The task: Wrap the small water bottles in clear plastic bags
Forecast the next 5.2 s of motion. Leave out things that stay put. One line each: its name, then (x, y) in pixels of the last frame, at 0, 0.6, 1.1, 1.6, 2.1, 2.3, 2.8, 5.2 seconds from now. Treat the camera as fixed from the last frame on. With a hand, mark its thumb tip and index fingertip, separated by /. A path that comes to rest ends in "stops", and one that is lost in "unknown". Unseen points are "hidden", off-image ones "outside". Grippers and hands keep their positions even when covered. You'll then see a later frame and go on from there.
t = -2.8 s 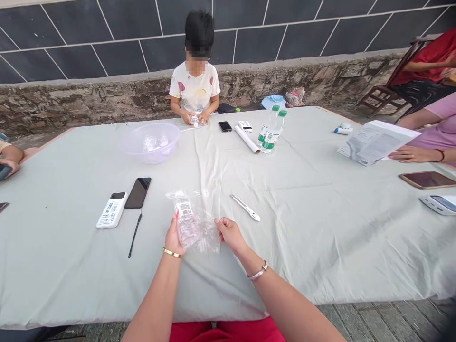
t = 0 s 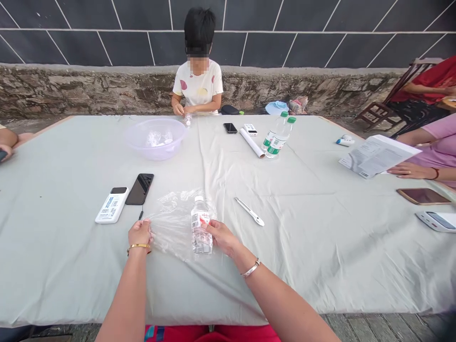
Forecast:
small red-label water bottle: (202, 225) (231, 178) (227, 176) (228, 139) stops
small red-label water bottle: (187, 117) (187, 117) (187, 117) (187, 117) (187, 117) (187, 117) (187, 117) (213, 141)
clear plastic wrap: (177, 224) (184, 224) (184, 225) (155, 237) (166, 231) (170, 225) (193, 223) (159, 140)
clear plastic wrap: hidden hidden hidden hidden hidden hidden (214, 130) (214, 143)
left hand: (152, 217)/(150, 224) (159, 221)/(150, 208) (161, 241)/(161, 219) (147, 230)/(152, 215) (139, 233)/(137, 232) (146, 206)/(141, 208) (187, 214)/(187, 215) (158, 137)/(151, 132)
right hand: (201, 225)/(201, 227) (224, 185)/(235, 177) (225, 186)/(236, 176) (170, 242)/(163, 226) (206, 223)/(210, 220) (199, 234)/(204, 233) (197, 224)/(199, 219) (207, 151)/(215, 148)

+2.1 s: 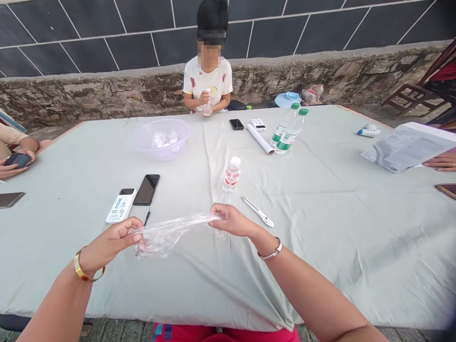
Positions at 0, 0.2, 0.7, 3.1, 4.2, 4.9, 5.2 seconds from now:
white utility knife: (258, 211) (258, 211) (258, 211) (258, 211) (258, 211) (245, 204) (227, 201)
small red-label water bottle: (207, 103) (207, 103) (207, 103) (218, 139) (212, 234) (205, 226) (206, 224)
clear plastic wrap: (170, 233) (173, 227) (195, 224) (163, 140) hidden hidden hidden
clear plastic wrap: hidden hidden (215, 127) (219, 140) (212, 231) (206, 225) (206, 223)
left hand: (143, 234)/(141, 234) (148, 209)/(144, 210) (188, 216)/(190, 216) (162, 138)/(155, 133) unknown
right hand: (210, 224)/(214, 221) (203, 234)/(208, 234) (201, 225)/(203, 220) (212, 150)/(220, 146) (224, 233)/(215, 248) (248, 209)/(246, 208) (231, 204)/(227, 203)

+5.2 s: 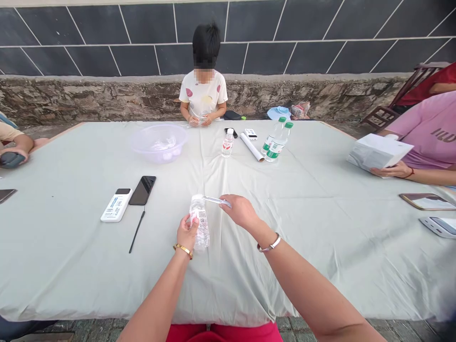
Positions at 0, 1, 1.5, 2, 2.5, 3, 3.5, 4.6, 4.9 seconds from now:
white utility knife: (219, 201) (242, 208) stops
clear plastic wrap: (199, 222) (195, 226) (198, 231) (204, 226) (204, 226) (203, 226) (209, 228) (205, 236) (206, 236)
left hand: (197, 217)/(191, 214) (194, 216)/(181, 215) (194, 217)/(180, 213) (199, 219)/(193, 213) (199, 222)/(195, 225) (199, 222)/(195, 223) (202, 223)/(199, 220) (199, 228)/(207, 228) (201, 224)/(208, 225)
right hand: (223, 204)/(219, 204) (204, 245)/(205, 234) (213, 250)/(216, 256) (212, 229)/(211, 222) (215, 239)/(215, 246) (216, 241)/(215, 249) (225, 236)/(226, 246) (214, 240)/(217, 247) (216, 239)/(217, 242)

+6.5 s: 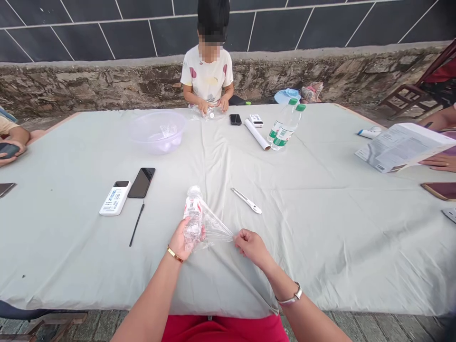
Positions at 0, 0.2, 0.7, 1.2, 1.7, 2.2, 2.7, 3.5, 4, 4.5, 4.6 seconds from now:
small red-label water bottle: (194, 216) (192, 217) (197, 217) (193, 217) (197, 211) (196, 219) (205, 212) (208, 207) (221, 206) stops
clear plastic wrap: (208, 225) (197, 225) (201, 216) (203, 214) (199, 210) (202, 220) (192, 223) (191, 217) (188, 213) (193, 215) (192, 214)
left hand: (192, 216)/(198, 219) (193, 219)/(193, 220) (203, 225)/(193, 221) (188, 219)/(195, 219) (193, 219)/(201, 216) (191, 223)/(194, 218) (199, 220)/(203, 220) (177, 207)/(181, 211) (170, 206)/(163, 198) (176, 221)/(180, 220) (170, 218)/(175, 219)
right hand: (237, 236)/(238, 241) (235, 224)/(232, 216) (207, 196)/(207, 204) (222, 203)/(223, 199) (169, 229)/(167, 207) (199, 208)/(198, 196) (204, 212)/(202, 207) (209, 211)/(207, 205) (220, 213)/(220, 200) (220, 218)/(222, 200) (221, 218)/(222, 199)

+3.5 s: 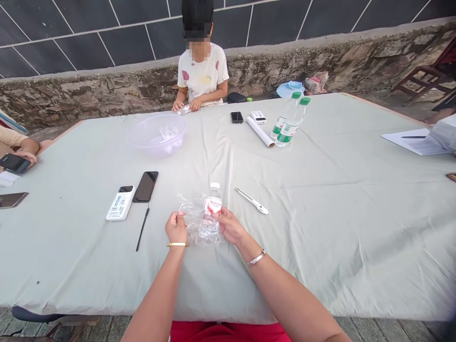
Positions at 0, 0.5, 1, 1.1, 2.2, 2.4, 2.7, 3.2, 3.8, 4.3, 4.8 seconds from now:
small red-label water bottle: (185, 109) (185, 109) (185, 109) (185, 109) (185, 109) (185, 109) (185, 109) (185, 109) (185, 109) (185, 109) (169, 109)
small red-label water bottle: (212, 211) (225, 209) (229, 207) (228, 209) (231, 138) (231, 131) (214, 107) stops
clear plastic wrap: (195, 220) (192, 216) (197, 218) (196, 217) (188, 222) (185, 212) (200, 214) (185, 191) (174, 149) (164, 137) hidden
left hand: (180, 211)/(185, 215) (173, 210)/(166, 203) (180, 225)/(185, 224) (174, 222)/(180, 223) (203, 232)/(211, 226) (199, 223)/(207, 217) (203, 228)/(211, 228) (170, 174)/(164, 177) (171, 142)/(167, 148) (167, 138)/(166, 140) (190, 196)/(191, 193)
right hand: (212, 214)/(210, 208) (224, 216)/(224, 203) (224, 221)/(226, 202) (225, 222)/(226, 201) (225, 145)/(236, 136) (225, 142)/(238, 135) (193, 192)/(180, 185) (199, 211)/(199, 213) (193, 175)/(194, 166) (200, 155)/(203, 149) (196, 150)/(204, 146)

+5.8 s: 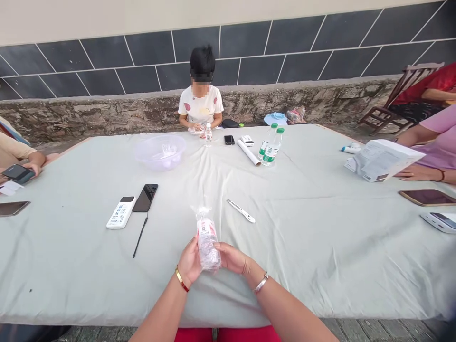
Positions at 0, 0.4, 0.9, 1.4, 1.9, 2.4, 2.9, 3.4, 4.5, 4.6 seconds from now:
white utility knife: (242, 211) (239, 209) (221, 205) (249, 210) (244, 217) stops
small red-label water bottle: (207, 241) (201, 224) (199, 222) (200, 222) (203, 225) (203, 223) (199, 226) (193, 225) (182, 225) (182, 224)
clear plastic wrap: (207, 238) (201, 221) (200, 221) (201, 220) (207, 224) (207, 222) (203, 220) (204, 229) (173, 220) (172, 220)
left hand: (199, 230)/(209, 231) (199, 220)/(193, 220) (200, 217)/(193, 219) (200, 219)/(192, 218) (206, 223)/(195, 218) (206, 223)/(195, 219) (193, 222)/(188, 218) (191, 226)/(183, 217) (166, 222)/(169, 225) (164, 223)/(167, 226)
right hand: (211, 244)/(205, 256) (242, 212)/(244, 210) (226, 210)/(225, 209) (251, 214)/(250, 212) (216, 219)/(215, 225) (214, 219)/(216, 230) (215, 224)/(216, 230) (217, 225)/(219, 230) (189, 222)/(190, 228) (182, 220)/(190, 228)

